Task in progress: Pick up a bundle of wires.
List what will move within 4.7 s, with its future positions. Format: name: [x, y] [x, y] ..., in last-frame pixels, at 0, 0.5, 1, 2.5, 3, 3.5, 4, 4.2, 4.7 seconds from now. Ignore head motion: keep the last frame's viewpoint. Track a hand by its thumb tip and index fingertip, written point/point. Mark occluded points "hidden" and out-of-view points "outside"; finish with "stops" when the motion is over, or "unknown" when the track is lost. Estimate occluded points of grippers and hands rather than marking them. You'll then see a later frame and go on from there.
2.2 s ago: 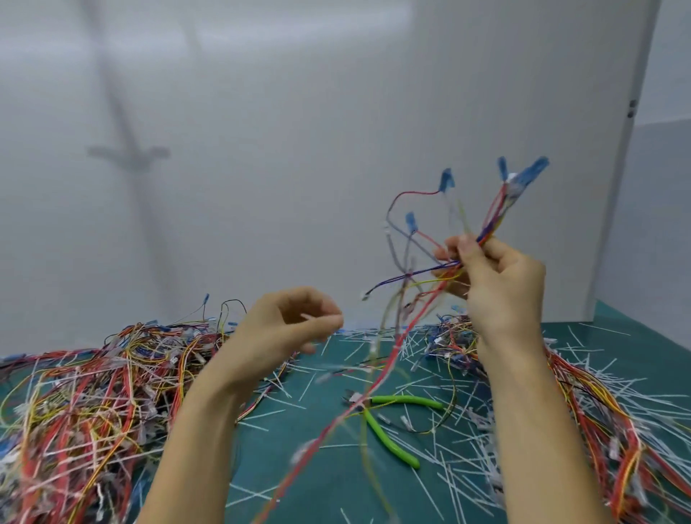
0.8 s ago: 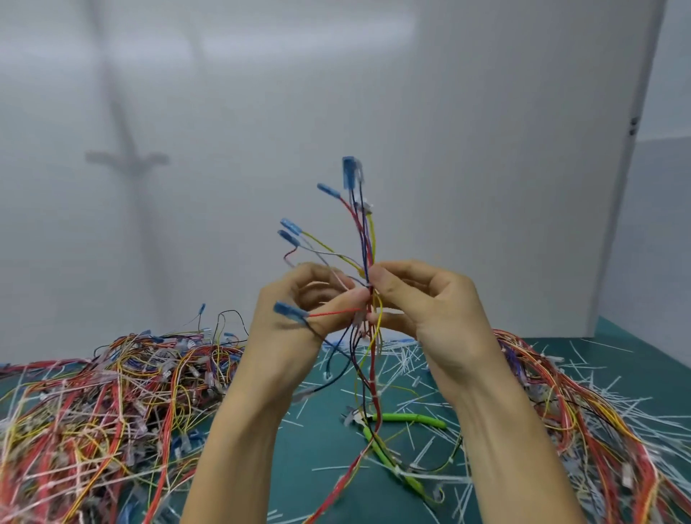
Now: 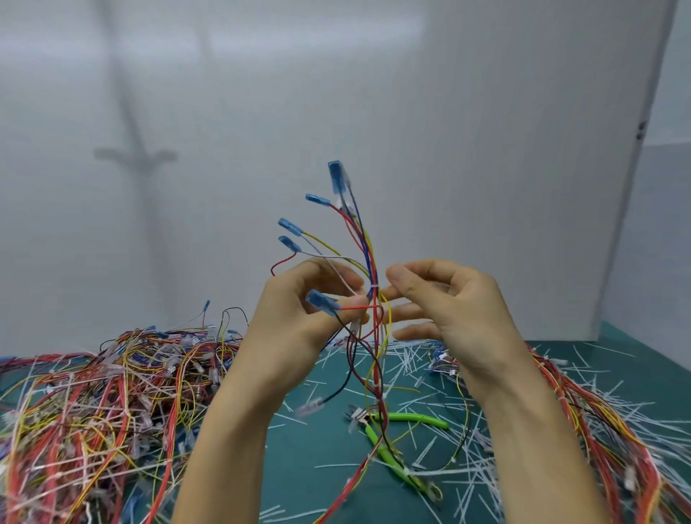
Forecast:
multicolored wire harness with blue connectors: [373, 300] [400, 297] [395, 300] [430, 278] [362, 286] [387, 305] [444, 278] [452, 268] [437, 273]
left hand: [370, 298]/[363, 286] [376, 293]/[366, 290] [359, 321]/[342, 308] [400, 332]/[377, 309] [379, 302]/[380, 291] [401, 338]/[410, 317] [410, 360]/[400, 344] [395, 339]/[366, 315] [400, 333]/[419, 349]
right hand: [386, 267]/[386, 275] [395, 264]/[396, 265] [393, 268]/[389, 270] [467, 248]/[465, 250] [423, 245]/[406, 247] [384, 263]/[375, 281] [454, 245]/[444, 241] [463, 239]/[453, 235] [443, 250]/[433, 245]

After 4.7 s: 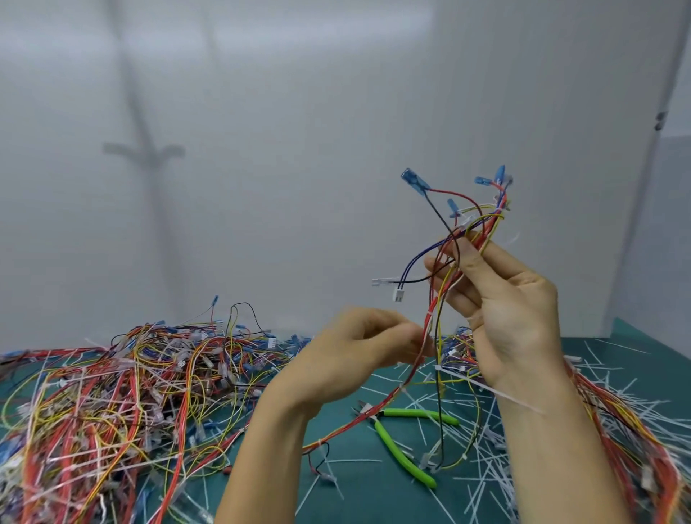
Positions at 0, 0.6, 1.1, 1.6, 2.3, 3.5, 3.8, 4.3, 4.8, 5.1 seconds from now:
multicolored wire harness with blue connectors: [450, 268] [372, 313] [358, 307] [406, 296] [409, 281] [342, 323] [334, 315] [361, 296] [370, 300] [361, 312]
left hand: [412, 329]/[431, 345] [373, 289]/[375, 299] [348, 272]/[350, 275] [384, 322]/[381, 328] [342, 295]/[350, 294] [330, 269]/[344, 277] [335, 287]/[330, 271] [369, 307]/[366, 282] [335, 339]/[355, 301] [288, 298]/[323, 270]
right hand: [458, 244]/[447, 239] [411, 251]/[407, 244] [350, 308]/[354, 304] [410, 263]/[412, 267] [454, 253]/[451, 254] [341, 344]/[337, 330] [336, 350]/[350, 308] [366, 265]/[362, 260] [358, 293]/[362, 280] [346, 317]/[348, 301]

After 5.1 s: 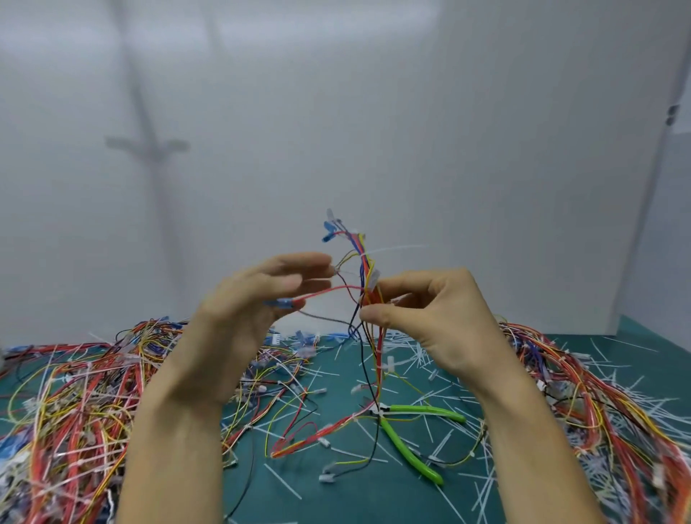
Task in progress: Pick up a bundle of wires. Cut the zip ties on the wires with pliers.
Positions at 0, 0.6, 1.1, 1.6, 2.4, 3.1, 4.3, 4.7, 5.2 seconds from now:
multicolored wire harness with blue connectors: [370, 308] [347, 316] [327, 312] [341, 318] [343, 308] [332, 303] [355, 310] [356, 313] [361, 313]
green-handled cutting pliers: [407, 427] [407, 427] [407, 427] [399, 414] [444, 287] [406, 329] [416, 328] [415, 327] [410, 334]
left hand: [298, 293]/[332, 265] [329, 268]/[349, 264] [321, 253]/[333, 252] [338, 267]/[349, 277] [342, 258]/[344, 261] [326, 254]/[331, 249] [353, 256]/[356, 257] [354, 261]/[358, 260] [360, 261]/[358, 260]
right hand: [356, 313]/[357, 297] [341, 325]/[330, 307] [410, 374]/[393, 366] [409, 382]/[401, 373] [396, 278]/[400, 278] [373, 292]/[367, 332] [381, 281]/[389, 336] [381, 281]/[385, 335] [383, 283]/[389, 340]

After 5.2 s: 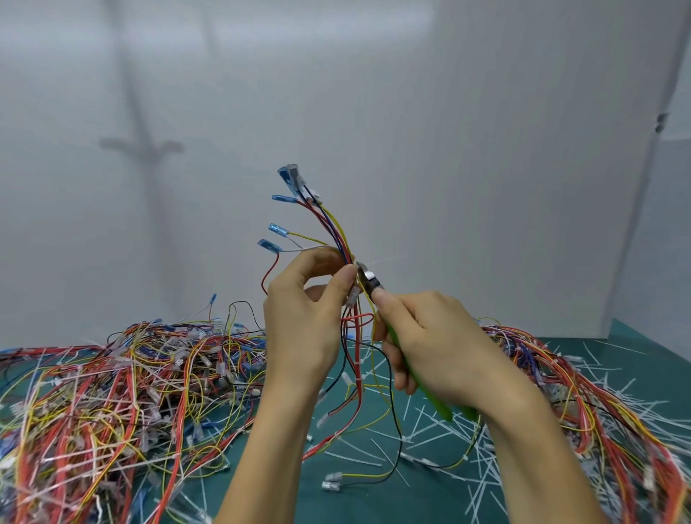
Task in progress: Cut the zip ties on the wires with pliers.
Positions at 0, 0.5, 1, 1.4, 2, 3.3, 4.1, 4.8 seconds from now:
multicolored wire harness with blue connectors: [354, 316] [359, 317] [367, 318] [371, 320] [388, 328] [380, 312] [359, 307] [361, 317]
green-handled cutting pliers: [399, 337] [408, 341] [416, 339] [421, 302] [430, 295] [443, 275] [423, 286] [424, 286]
left hand: [354, 264]/[352, 263] [363, 267]/[368, 261] [368, 272]/[372, 266] [370, 284]/[370, 281] [373, 281]/[382, 291] [391, 291]/[368, 274] [377, 291]/[344, 260] [370, 277]/[338, 278]
right hand: [376, 286]/[382, 343] [382, 289]/[387, 345] [392, 287]/[394, 344] [405, 255]/[391, 305] [385, 295]/[394, 299] [404, 281]/[402, 273] [362, 283]/[386, 278] [382, 294]/[392, 287]

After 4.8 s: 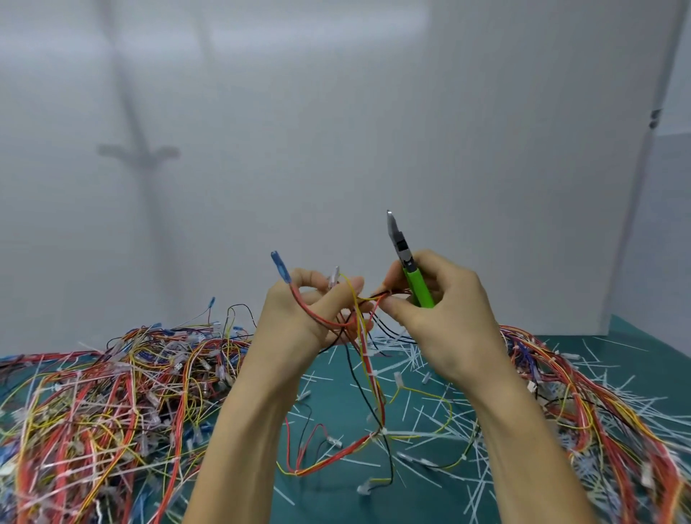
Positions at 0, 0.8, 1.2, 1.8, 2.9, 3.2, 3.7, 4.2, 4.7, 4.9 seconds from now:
multicolored wire harness with blue connectors: [356, 319] [342, 320] [329, 320] [314, 322] [324, 342] [308, 342] [299, 347] [307, 343] [314, 341] [320, 341]
green-handled cutting pliers: [418, 286] [401, 289] [409, 291] [410, 310] [413, 330] [408, 339] [402, 345] [407, 342] stops
left hand: [364, 279]/[333, 280] [364, 282]/[323, 270] [360, 296]/[318, 268] [340, 297]/[300, 274] [343, 314]/[322, 287] [331, 325]/[313, 291] [329, 336]/[309, 300] [348, 333]/[320, 298] [351, 326]/[322, 293] [354, 327]/[327, 293]
right hand: [376, 295]/[386, 288] [370, 284]/[383, 284] [373, 289]/[374, 290] [367, 300]/[391, 308] [370, 328]/[403, 323] [371, 340]/[394, 341] [368, 348]/[388, 351] [375, 340]/[398, 346] stops

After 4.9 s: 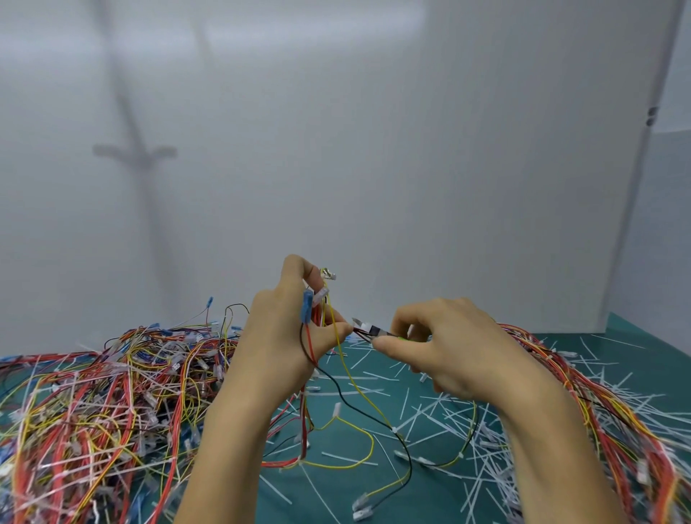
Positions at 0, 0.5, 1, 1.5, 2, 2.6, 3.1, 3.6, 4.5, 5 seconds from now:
multicolored wire harness with blue connectors: [315, 340] [308, 331] [332, 325] [378, 299] [350, 295] [351, 299] [344, 294] [341, 292] [350, 292] [350, 297]
green-handled cutting pliers: [402, 339] [394, 324] [382, 314] [433, 287] [421, 286] [418, 320] [423, 327] [421, 333] [433, 345] [428, 346]
left hand: [350, 326]/[322, 292] [337, 318]/[309, 285] [327, 276]/[329, 269] [371, 312]/[384, 308] [360, 298]/[369, 288] [359, 284]/[361, 279] [341, 280]/[348, 268] [349, 275]/[348, 260] [363, 283]/[363, 272] [359, 290]/[361, 283]
right hand: [371, 334]/[398, 346] [363, 309]/[384, 335] [328, 308]/[344, 297] [387, 279]/[406, 279] [362, 277]/[393, 271] [368, 289]/[369, 315] [376, 288]/[380, 320] [363, 296]/[382, 327] [375, 299]/[397, 339] [371, 302]/[393, 347]

